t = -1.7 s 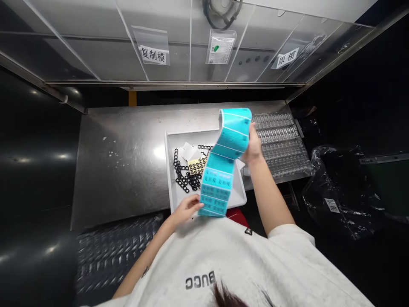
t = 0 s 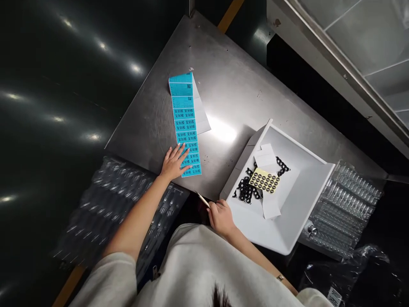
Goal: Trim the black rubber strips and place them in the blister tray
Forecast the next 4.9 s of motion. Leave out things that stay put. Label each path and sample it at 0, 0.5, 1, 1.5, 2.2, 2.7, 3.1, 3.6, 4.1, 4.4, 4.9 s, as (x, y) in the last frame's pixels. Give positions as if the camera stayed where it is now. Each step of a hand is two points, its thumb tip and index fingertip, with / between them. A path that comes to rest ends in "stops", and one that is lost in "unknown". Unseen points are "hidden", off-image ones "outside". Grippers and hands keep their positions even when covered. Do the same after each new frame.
long blue label strip: (184, 119) (184, 120) (181, 147) (181, 150) (180, 154) (181, 155) (181, 157) (182, 157) (179, 154) stops
slim utility knife: (204, 200) (206, 189) (192, 179) (189, 178) (188, 178) (186, 182) (189, 182) (197, 183) (191, 185) stops
left hand: (189, 164)/(190, 149) (189, 168)/(193, 157) (181, 177)/(182, 169) (175, 171)/(177, 164) (179, 175)/(180, 168) (178, 184)/(183, 173) (178, 182)/(182, 174) (178, 186)/(183, 172) (183, 177)/(187, 167) stops
right hand: (209, 207)/(206, 207) (209, 196)/(205, 190) (198, 180)/(195, 176) (195, 178)/(191, 175) (195, 178)/(190, 176) (192, 182)/(188, 179) (195, 182)/(191, 180) (204, 184)/(200, 182) (193, 189)/(192, 186) stops

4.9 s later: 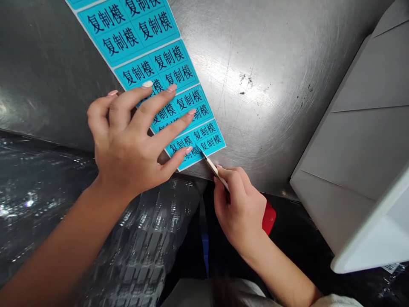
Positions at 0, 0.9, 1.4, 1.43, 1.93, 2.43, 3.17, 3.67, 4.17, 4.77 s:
long blue label strip: (147, 55) (146, 55) (152, 50) (153, 50) (139, 28) outside (205, 108) hidden (92, 197) (136, 225)
slim utility knife: (215, 170) (213, 169) (212, 168) (212, 169) (242, 194) (254, 171) (262, 158) (364, 79) (245, 147) (217, 152)
small blue text label: hidden hidden hidden hidden hidden (260, 143) (268, 137) stops
left hand: (188, 151)/(196, 113) (195, 156)/(208, 124) (207, 160)/(207, 133) (206, 159)/(208, 134) (197, 149)/(222, 126) (194, 163)/(231, 121) (173, 170)/(188, 148) unknown
right hand: (222, 177)/(216, 175) (224, 178)/(217, 182) (225, 179)/(218, 183) (226, 180)/(218, 185) (236, 194)/(233, 192) (257, 179)/(252, 178) (266, 168)/(261, 166) (364, 81)/(342, 91) (248, 155)/(230, 153) (231, 163)/(216, 149)

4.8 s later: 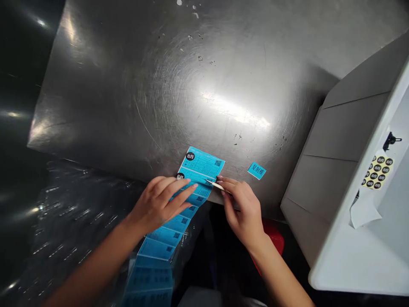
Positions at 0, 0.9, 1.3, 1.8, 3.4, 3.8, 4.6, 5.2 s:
long blue label strip: (169, 230) (177, 209) (176, 209) (178, 209) (204, 196) (223, 202) (248, 176) (248, 176)
yellow sheet of round black stickers: (377, 172) (377, 172) (377, 172) (377, 172) (377, 172) (382, 174) outside outside
slim utility knife: (218, 186) (196, 173) (200, 174) (221, 182) (311, 264) outside outside hidden
left hand: (185, 197)/(195, 186) (178, 190)/(193, 173) (177, 189)/(193, 174) (177, 188)/(194, 175) (196, 209)/(177, 195) (224, 208)/(204, 205) unknown
right hand: (227, 193)/(217, 185) (209, 177)/(201, 170) (213, 178)/(205, 172) (234, 190)/(226, 179) (304, 253)/(302, 221) outside unknown

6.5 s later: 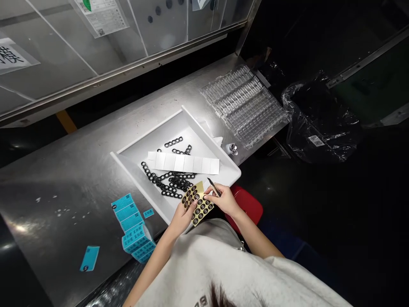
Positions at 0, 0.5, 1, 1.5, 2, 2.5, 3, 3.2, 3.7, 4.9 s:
long blue label strip: (133, 228) (133, 228) (133, 228) (133, 228) (133, 228) (133, 228) (133, 228) (133, 228) (133, 228) (121, 257)
white label strip: (183, 163) (183, 163) (183, 163) (182, 163) (181, 165) (178, 185) (177, 186) (177, 186) (176, 185) (179, 165)
yellow sheet of round black stickers: (197, 204) (204, 206) (192, 193) (197, 188) stops
slim utility knife: (214, 187) (222, 189) (239, 193) (268, 210) (261, 205) (196, 185) (191, 183) (190, 181) (189, 181) (179, 197)
left hand: (197, 199)/(200, 193) (208, 202)/(207, 193) (195, 190)/(188, 184) (227, 172)/(224, 168) (204, 182)/(191, 168) (181, 216)/(178, 207) (176, 217)/(173, 208) (176, 216)/(173, 207) (177, 215)/(174, 206) (108, 256)/(110, 251)
right hand: (204, 196)/(206, 194) (212, 197)/(214, 196) (229, 200)/(232, 201) (256, 213)/(259, 216) (247, 211)/(251, 211) (185, 199)/(190, 195) (177, 196)/(182, 192) (177, 194)/(183, 190) (175, 195)/(181, 183) (170, 207)/(170, 204)

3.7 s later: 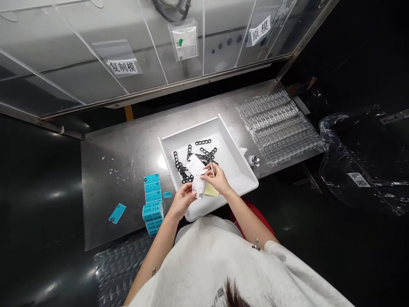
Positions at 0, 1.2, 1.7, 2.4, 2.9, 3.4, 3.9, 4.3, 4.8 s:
long blue label strip: (153, 205) (140, 217) (190, 186) (167, 174) (189, 208) (237, 113) (251, 131) (228, 95) (236, 80)
white label strip: (197, 176) (202, 158) (185, 187) (167, 186) (192, 166) (217, 139) (245, 139) (231, 129) (219, 72)
yellow sheet of round black stickers: (212, 188) (212, 188) (212, 188) (207, 185) (203, 182) (234, 151) (234, 128) (222, 119) (229, 85)
slim utility knife: (213, 169) (225, 166) (175, 231) (203, 195) (221, 173) (243, 143) (242, 118) (229, 117) (238, 82)
left hand: (198, 191)/(196, 186) (138, 209)/(138, 208) (171, 194)/(175, 188) (157, 192)/(158, 185) (195, 180)/(194, 172) (233, 141)/(217, 123) (239, 107)/(232, 110) (225, 97)/(217, 103) (210, 113)/(207, 119)
right hand: (200, 176)/(205, 170) (200, 176)/(200, 175) (171, 229)/(171, 230) unknown

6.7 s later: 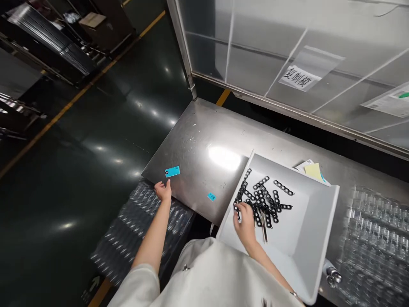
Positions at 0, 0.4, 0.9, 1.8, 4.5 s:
small blue text label: (212, 197) (211, 194) (185, 205) (172, 222) hidden
blue QR label with black dot: (173, 171) (169, 173) (157, 193) (166, 230) hidden
clear blister tray: (137, 235) (137, 235) (137, 235) (137, 235) (195, 163)
left hand: (171, 180)/(163, 182) (166, 175)/(153, 180) (153, 193)/(153, 194) (157, 232)/(161, 229) unknown
right hand: (236, 214)/(234, 206) (201, 211)/(207, 195) (187, 207)/(182, 202) (165, 236)/(160, 235) (192, 223)/(187, 204)

